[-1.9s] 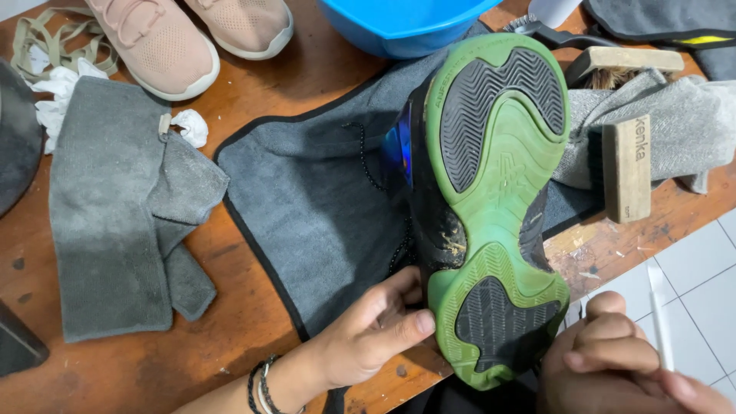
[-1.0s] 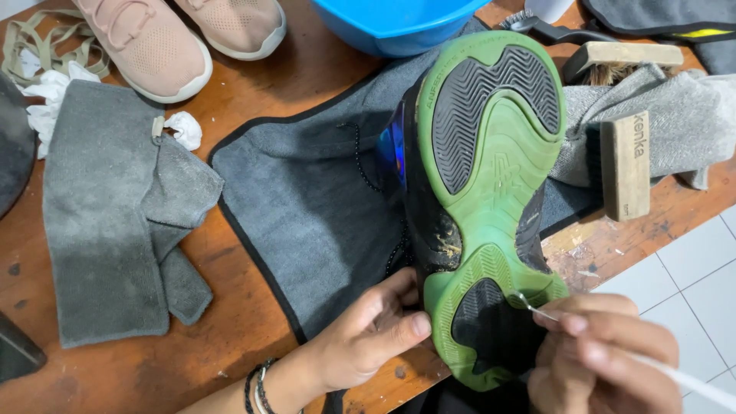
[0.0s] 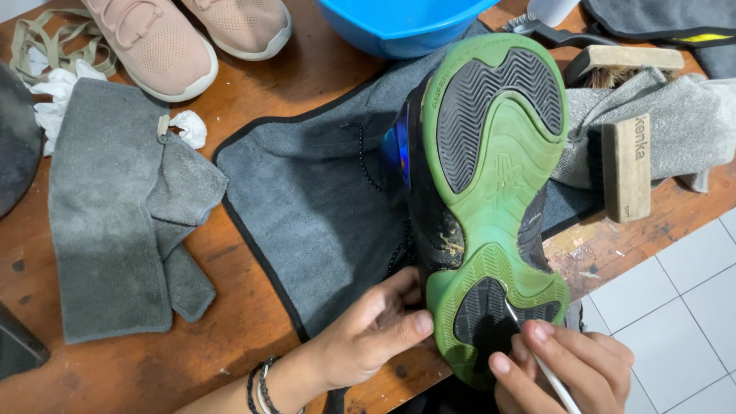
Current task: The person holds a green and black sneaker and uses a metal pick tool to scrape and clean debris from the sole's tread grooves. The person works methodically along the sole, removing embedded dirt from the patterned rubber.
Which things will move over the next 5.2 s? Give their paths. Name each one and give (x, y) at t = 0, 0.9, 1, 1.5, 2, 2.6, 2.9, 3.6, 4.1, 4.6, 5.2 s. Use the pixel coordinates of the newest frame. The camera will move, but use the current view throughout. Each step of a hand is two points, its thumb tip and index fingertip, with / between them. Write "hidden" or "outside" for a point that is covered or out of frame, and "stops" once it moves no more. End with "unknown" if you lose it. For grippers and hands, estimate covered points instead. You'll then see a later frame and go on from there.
metal pick tool: (544, 368) (548, 379) (560, 381) (551, 379) (545, 381) (559, 374) (577, 362) (603, 343) (611, 344) (586, 347) (591, 350)
right hand: (528, 336)/(498, 360) (521, 344)/(505, 342) (528, 349)/(528, 340) (535, 357)/(508, 349) (525, 346)/(478, 347) (544, 356)/(543, 378) (546, 330)/(539, 327) (545, 310)/(561, 307) (557, 311)/(572, 310) (541, 324)/(553, 320) (540, 326)/(554, 325)

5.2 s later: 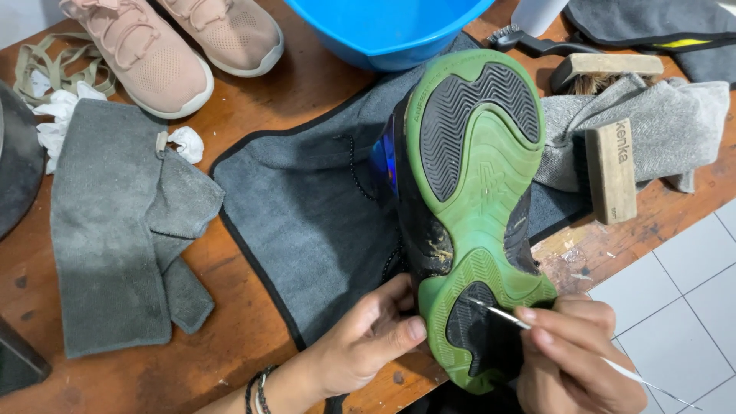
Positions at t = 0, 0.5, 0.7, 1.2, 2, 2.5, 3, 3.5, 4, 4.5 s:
metal pick tool: (577, 348) (579, 353) (593, 342) (587, 343) (584, 343) (594, 337) (620, 307) (589, 289) (588, 287) (622, 276)
right hand: (529, 327)/(541, 325) (525, 332)/(535, 330) (544, 314)/(554, 321) (532, 315)/(541, 322) (528, 319)/(536, 326) (556, 320)/(569, 331) (595, 305)/(621, 292) (534, 271)/(537, 266) (539, 270)/(537, 267) (579, 266)/(585, 259)

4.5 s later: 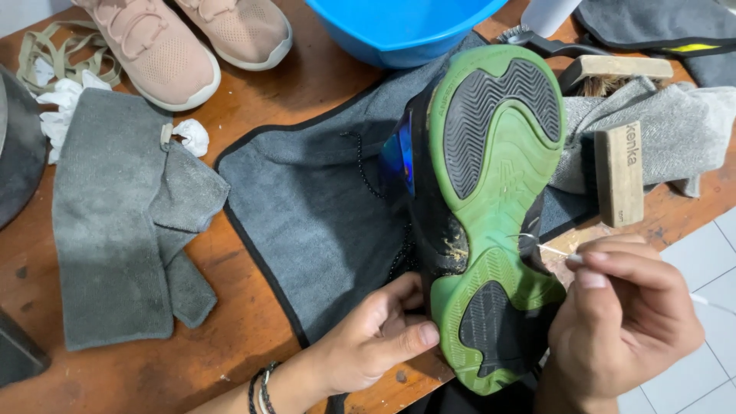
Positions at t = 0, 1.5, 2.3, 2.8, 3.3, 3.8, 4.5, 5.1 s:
metal pick tool: (633, 277) (621, 153) (625, 171) (620, 173) (626, 174) (622, 174) stops
left hand: (436, 328)/(452, 301) (436, 314)/(460, 274) (438, 312)/(460, 269) stops
right hand: (588, 267)/(595, 260) (598, 154)/(605, 163) (602, 171)/(614, 180) (602, 172)/(614, 182) (605, 171)/(621, 178) (600, 172)/(614, 182) (603, 170)/(619, 178) (600, 169)/(617, 174)

